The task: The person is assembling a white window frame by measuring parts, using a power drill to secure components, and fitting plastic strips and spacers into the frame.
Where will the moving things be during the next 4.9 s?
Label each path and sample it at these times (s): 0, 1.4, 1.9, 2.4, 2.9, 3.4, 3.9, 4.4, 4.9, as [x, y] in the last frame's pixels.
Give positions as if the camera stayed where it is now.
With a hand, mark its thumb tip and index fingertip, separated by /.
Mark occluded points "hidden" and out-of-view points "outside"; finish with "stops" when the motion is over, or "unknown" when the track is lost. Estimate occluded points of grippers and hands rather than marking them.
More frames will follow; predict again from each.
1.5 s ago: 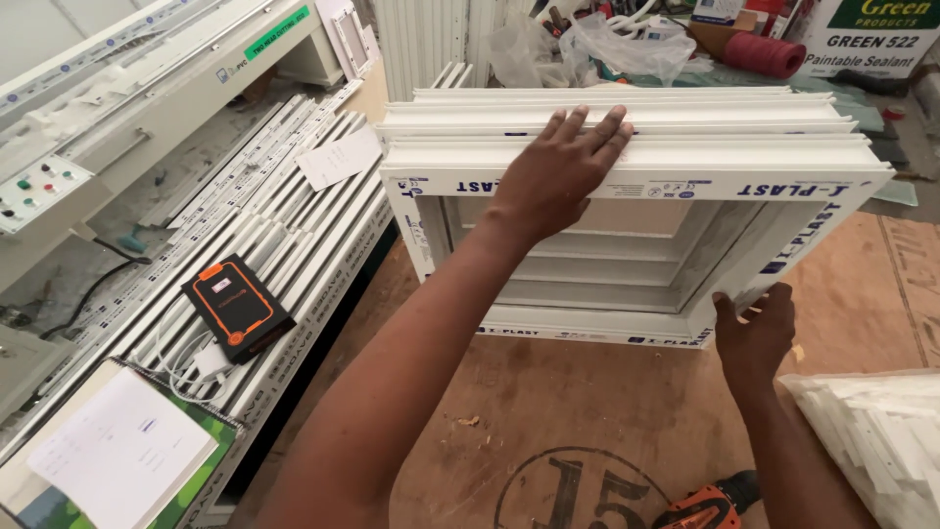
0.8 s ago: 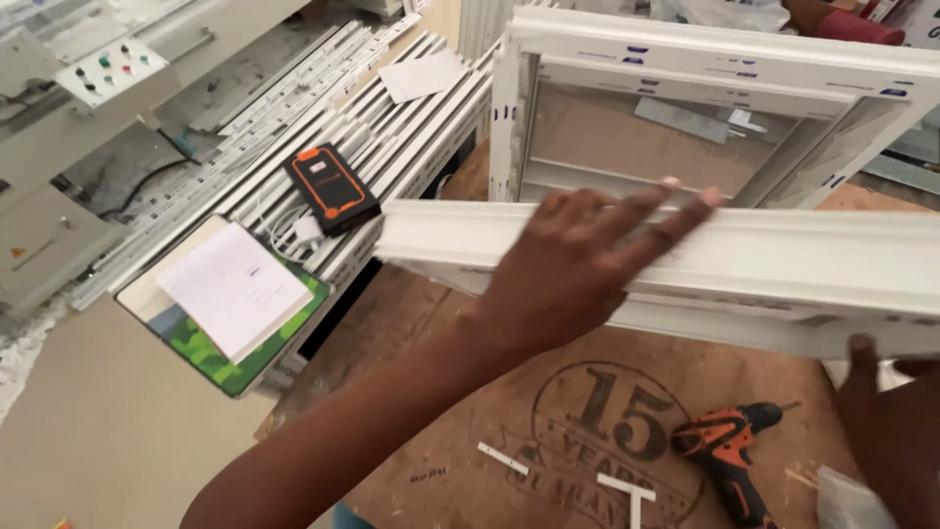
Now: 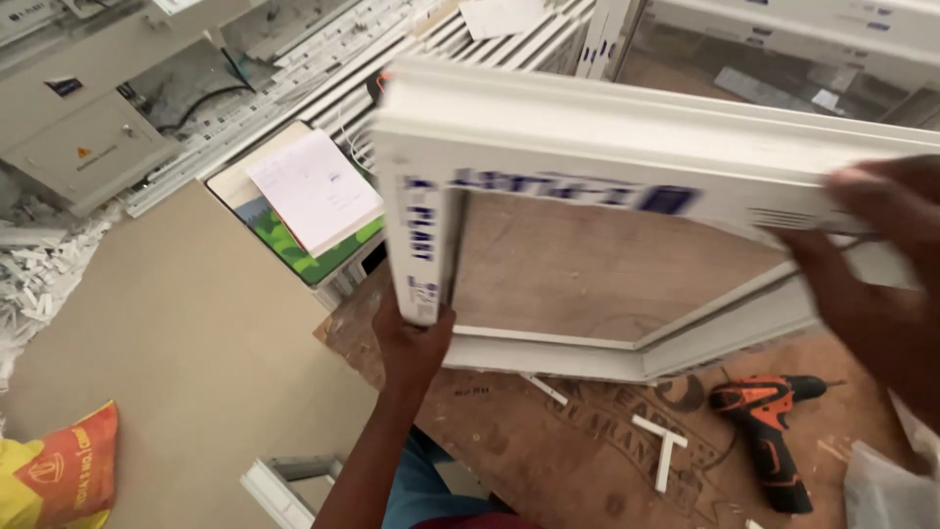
white window frame with mesh screen: [617, 250] [571, 254] [571, 264] [566, 256] stops
left hand: [443, 306]/[418, 266] [419, 308]/[397, 292] [428, 330]/[365, 300] [415, 369]/[371, 349] [526, 397]/[522, 364] [619, 471]/[617, 434] [646, 404]/[648, 372] [643, 424]/[651, 397] [515, 391]/[515, 366]
right hand: [789, 234]/[828, 184] [747, 331]/[768, 294] unknown

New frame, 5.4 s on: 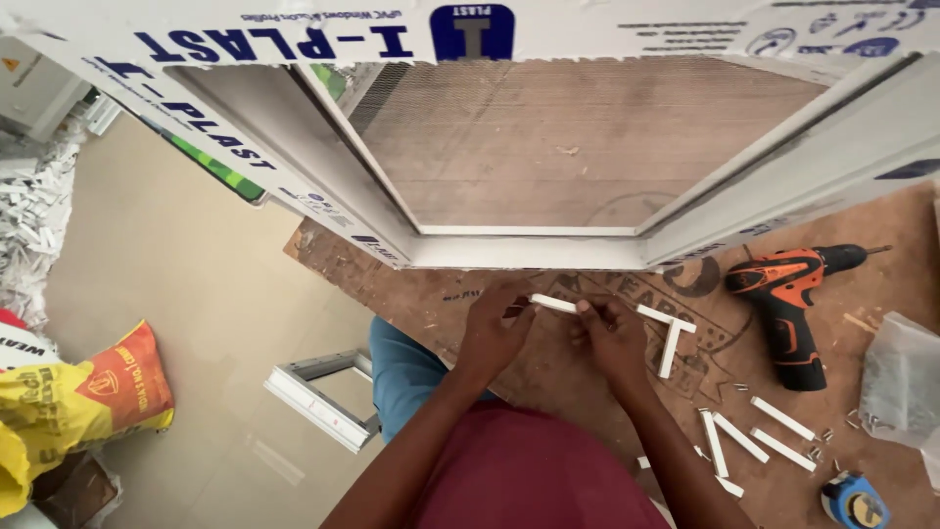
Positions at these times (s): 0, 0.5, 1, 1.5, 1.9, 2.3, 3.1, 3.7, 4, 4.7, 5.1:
short white plastic strip: [554, 303] [582, 289] [614, 273] [597, 289] [600, 305] [591, 309] [582, 323] [591, 327] [593, 332] [594, 336] [608, 336]
short white plastic strip: [670, 350] [670, 350] [670, 350] [670, 350] [672, 339] [659, 335] [593, 366] [590, 356] [603, 355] [603, 350] [608, 351]
short white plastic strip: [667, 319] [667, 319] [667, 319] [667, 319] [667, 319] [667, 315] [601, 349] [594, 346] [598, 345] [600, 343] [607, 343]
left hand: [535, 309]/[533, 285] [558, 291]/[565, 269] [594, 284]/[601, 261] [591, 297]/[593, 279] [594, 315]/[597, 296] [583, 318]/[589, 298] [564, 336]/[576, 318] [564, 334]/[582, 321] [570, 333]/[587, 323] [583, 345]/[598, 328] [588, 341]/[598, 325]
right hand: [580, 305]/[576, 306] [613, 297]/[610, 295] [597, 304]/[598, 302] [595, 319]/[598, 316] [660, 345]/[692, 332] [661, 345]/[668, 327] [605, 385]/[611, 378] [614, 379]/[608, 358] [611, 371]/[618, 342] [611, 367]/[619, 331] [725, 407]/[730, 392]

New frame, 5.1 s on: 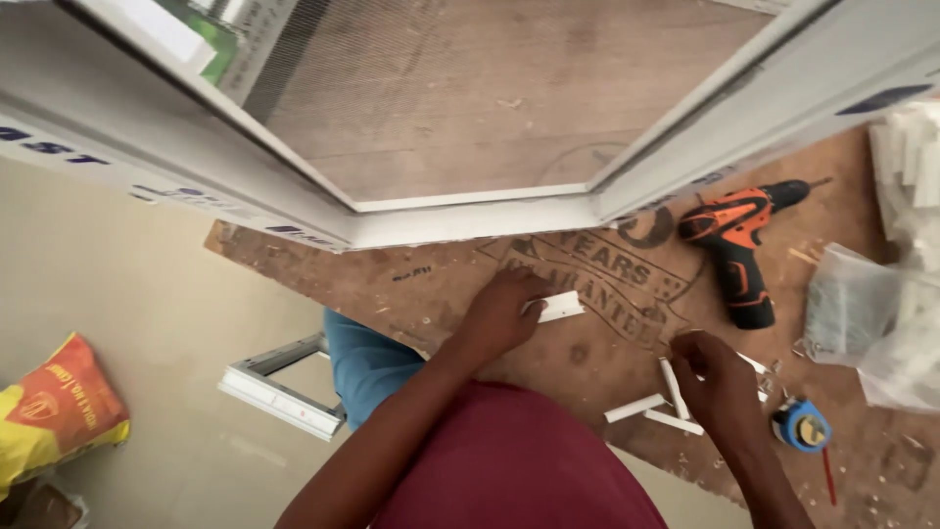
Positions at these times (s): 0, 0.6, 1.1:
short white plastic strip: [674, 388] [610, 357] [589, 354]
right hand: [674, 354]/[678, 339] [626, 350]/[634, 332] [567, 363]/[567, 346]

